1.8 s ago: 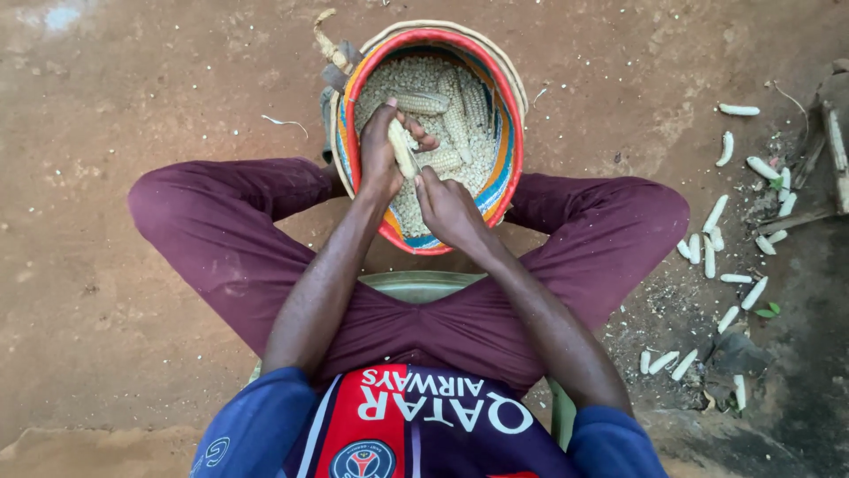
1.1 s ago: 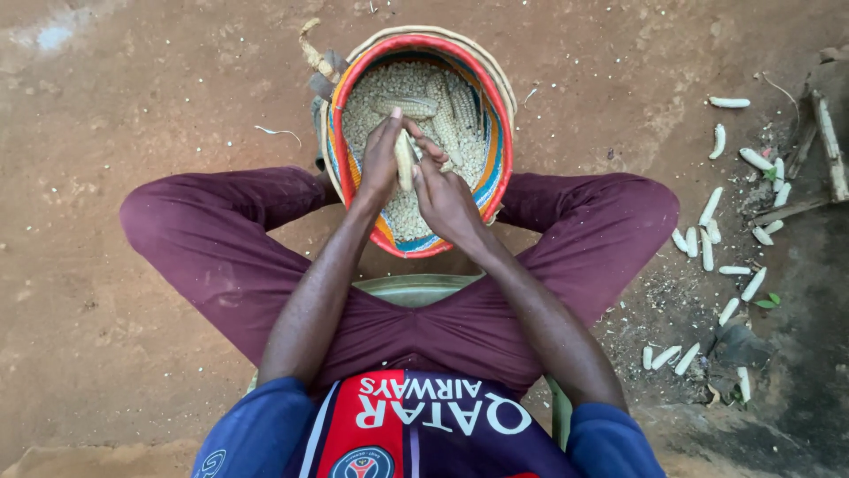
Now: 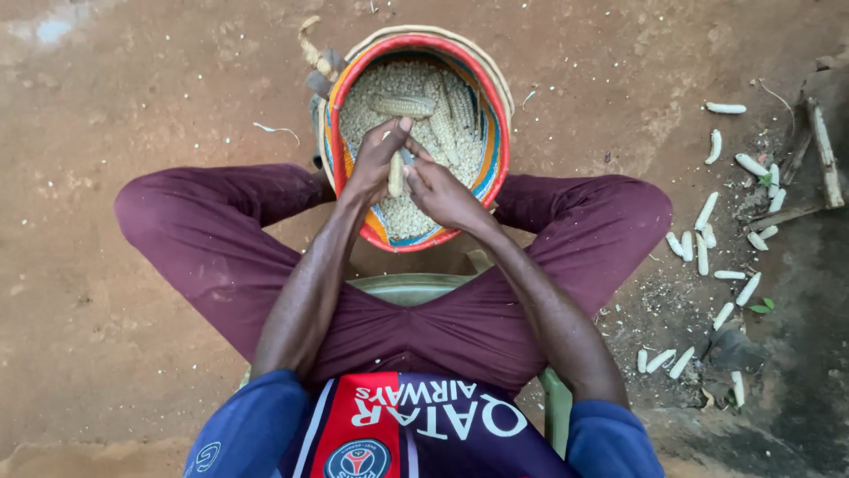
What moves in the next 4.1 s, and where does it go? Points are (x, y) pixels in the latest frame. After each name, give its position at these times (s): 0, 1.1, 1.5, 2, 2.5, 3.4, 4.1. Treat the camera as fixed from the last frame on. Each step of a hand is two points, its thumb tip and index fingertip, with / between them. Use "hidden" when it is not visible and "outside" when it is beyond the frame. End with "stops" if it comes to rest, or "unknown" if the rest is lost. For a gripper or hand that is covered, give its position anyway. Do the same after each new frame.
pale corn cob: (397, 167) (391, 163) (388, 150) (393, 155) (396, 157) (395, 156) (401, 147)
left hand: (412, 120)/(416, 146) (394, 113)/(402, 132) (374, 97)/(392, 118) (391, 117)/(402, 135) (382, 109)/(401, 134) (387, 121)/(390, 122) (405, 120)/(412, 140)
right hand: (404, 169)/(405, 192) (402, 176)/(404, 178) (403, 160)/(408, 165) (397, 182)/(404, 183) (397, 167)/(406, 171) (401, 177)/(407, 167) (417, 178)/(412, 158)

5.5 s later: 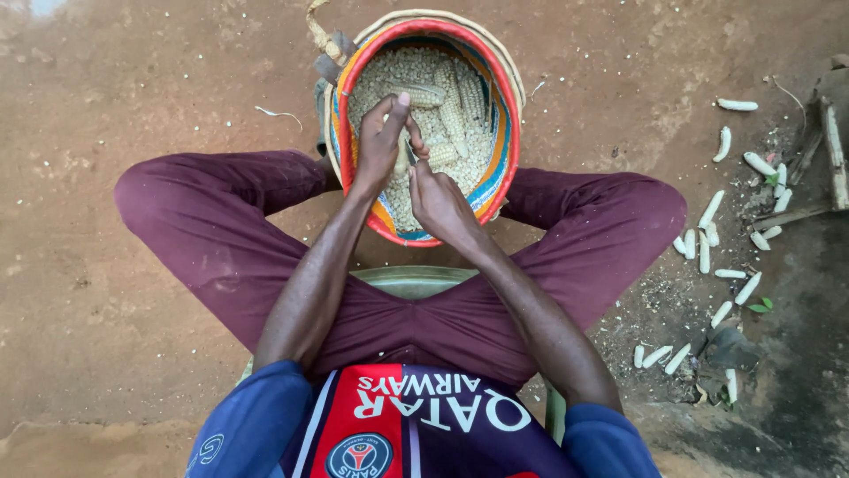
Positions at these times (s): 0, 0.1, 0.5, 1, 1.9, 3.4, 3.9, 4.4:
pale corn cob: (401, 147) (400, 143) (398, 150) (397, 130) (385, 125) (384, 126) (383, 130) (396, 133)
left hand: (403, 95)/(409, 120) (401, 94)/(408, 118) (393, 95)/(403, 118) (397, 95)/(398, 85) (388, 84)/(385, 89) (359, 76)/(380, 93) (364, 81)/(377, 100) (393, 86)/(396, 99)
right hand: (408, 176)/(412, 185) (407, 178)/(411, 187) (419, 180)/(423, 168) (416, 159)/(414, 172) (412, 180)/(417, 183) (408, 180)/(415, 194) (412, 181)/(414, 182) (413, 178)/(420, 183)

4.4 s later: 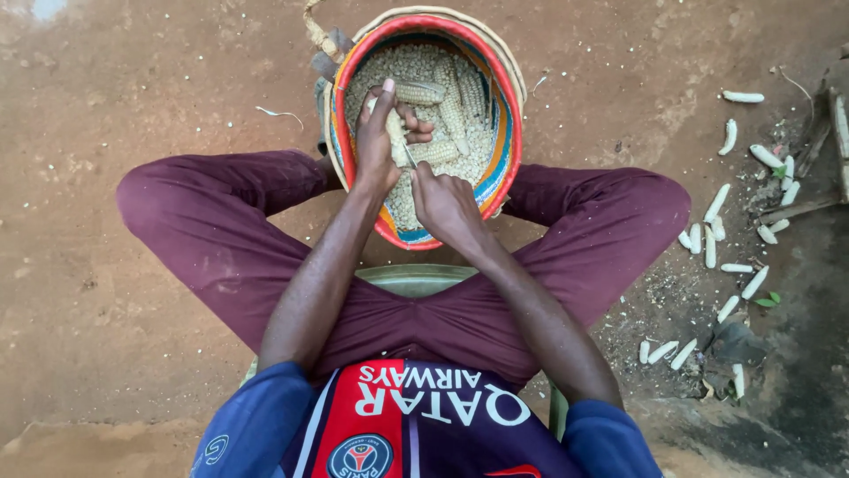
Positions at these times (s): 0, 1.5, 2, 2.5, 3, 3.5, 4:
pale corn cob: (394, 133) (405, 140) (403, 146) (398, 141) (409, 149) stops
left hand: (391, 85)/(394, 99) (408, 98)/(414, 116) (398, 104)/(405, 116) (390, 97)/(401, 111) (406, 100)/(421, 127) (405, 97)/(424, 131) (432, 115)/(432, 147)

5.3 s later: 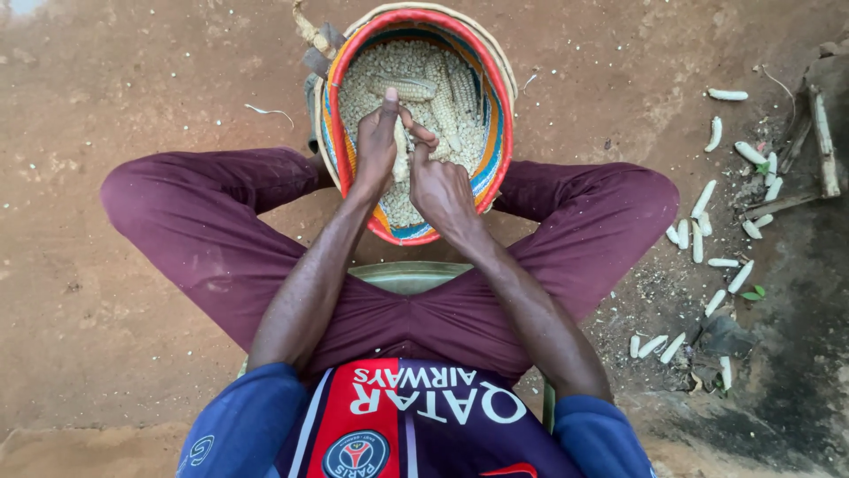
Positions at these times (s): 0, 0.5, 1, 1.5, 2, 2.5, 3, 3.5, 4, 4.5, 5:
pale corn cob: (399, 147) (389, 122) (392, 131) (406, 136) (388, 136) (373, 115) (377, 131) (390, 141) (384, 134) (385, 138) (402, 107)
small knife: (415, 145) (410, 145) (408, 151) (412, 157) (401, 152) (404, 156) (406, 159) (414, 170) (421, 179) (433, 157) (469, 105)
left hand: (392, 91)/(412, 122) (373, 85)/(382, 90) (378, 85)/(386, 98) (402, 98)/(420, 131) (365, 83)/(387, 106) (390, 91)/(381, 105) (399, 107)/(386, 113) (408, 129)/(402, 114) (402, 128)/(383, 105) (401, 139)/(393, 114) (424, 104)/(422, 93)
right hand: (419, 160)/(418, 160) (412, 160)/(414, 168) (409, 162)/(416, 163) (412, 169)/(411, 182) (402, 166)/(411, 177) (402, 166)/(405, 181) (411, 176)/(403, 184) (416, 184)/(406, 191) (423, 194)/(420, 184) (427, 169)/(429, 161) (453, 124)/(453, 139)

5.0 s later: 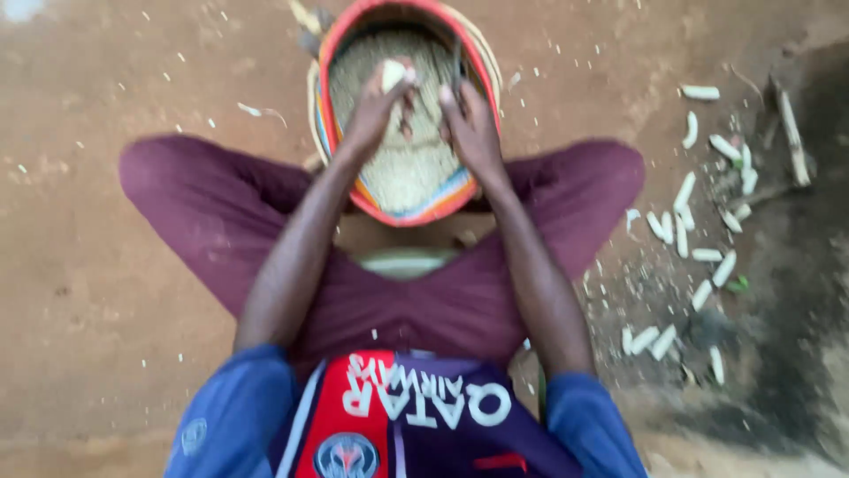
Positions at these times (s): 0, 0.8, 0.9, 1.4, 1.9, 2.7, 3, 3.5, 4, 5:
pale corn cob: (394, 81) (399, 91) (396, 90) (405, 101) (393, 105) (394, 95) (391, 91) (399, 94) (402, 103) (436, 106)
small knife: (458, 73) (439, 90) (428, 94) (426, 101) (411, 119) (408, 107) (406, 109) (430, 105) (431, 103) (472, 85)
left hand: (415, 76)/(412, 67) (418, 88)/(413, 81) (416, 90)/(412, 82) (402, 71)/(415, 76) (406, 92)/(407, 102) (396, 70)/(392, 67) (404, 68)/(396, 71) (403, 70)/(411, 69) (397, 69)/(418, 84) (430, 99)/(441, 89)
right hand: (443, 91)/(444, 108) (440, 102)/(429, 119) (430, 108)/(426, 123) (426, 115)/(428, 128) (416, 141)/(416, 130) (410, 124)/(412, 133) (406, 126)/(414, 142) (426, 113)/(428, 127) (423, 112)/(423, 122) (456, 87)/(456, 90)

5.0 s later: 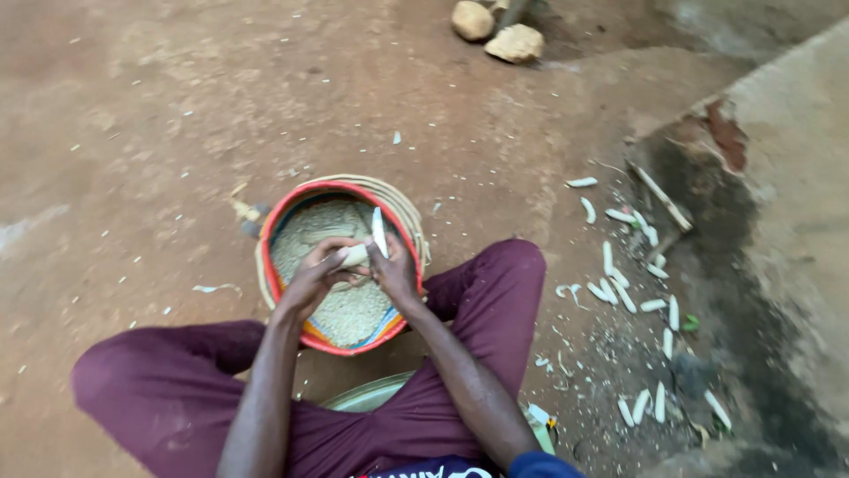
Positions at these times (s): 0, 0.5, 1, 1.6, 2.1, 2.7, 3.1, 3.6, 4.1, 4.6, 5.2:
pale corn cob: (353, 256) (331, 238) (319, 228) (324, 233) (319, 238) (321, 239) (314, 239) (326, 241) (330, 238) (325, 234) (322, 241)
left hand: (346, 252)/(355, 243) (329, 246)/(331, 235) (331, 238)/(326, 226) (334, 238)/(336, 231) (340, 243)/(333, 236) (339, 245)/(328, 234) (331, 250)/(318, 239) (339, 247)/(331, 238) (345, 248)/(338, 236) (330, 239)/(330, 230) (339, 243)/(330, 238)
right hand: (366, 240)/(368, 241) (355, 250)/(356, 248) (361, 246)/(360, 250) (360, 247)/(357, 253) (358, 247)/(356, 252) (358, 248)/(354, 252) (360, 250)/(357, 254) (362, 249)/(358, 254) (362, 247)/(358, 253) (360, 248)/(357, 254) (356, 247)/(352, 254)

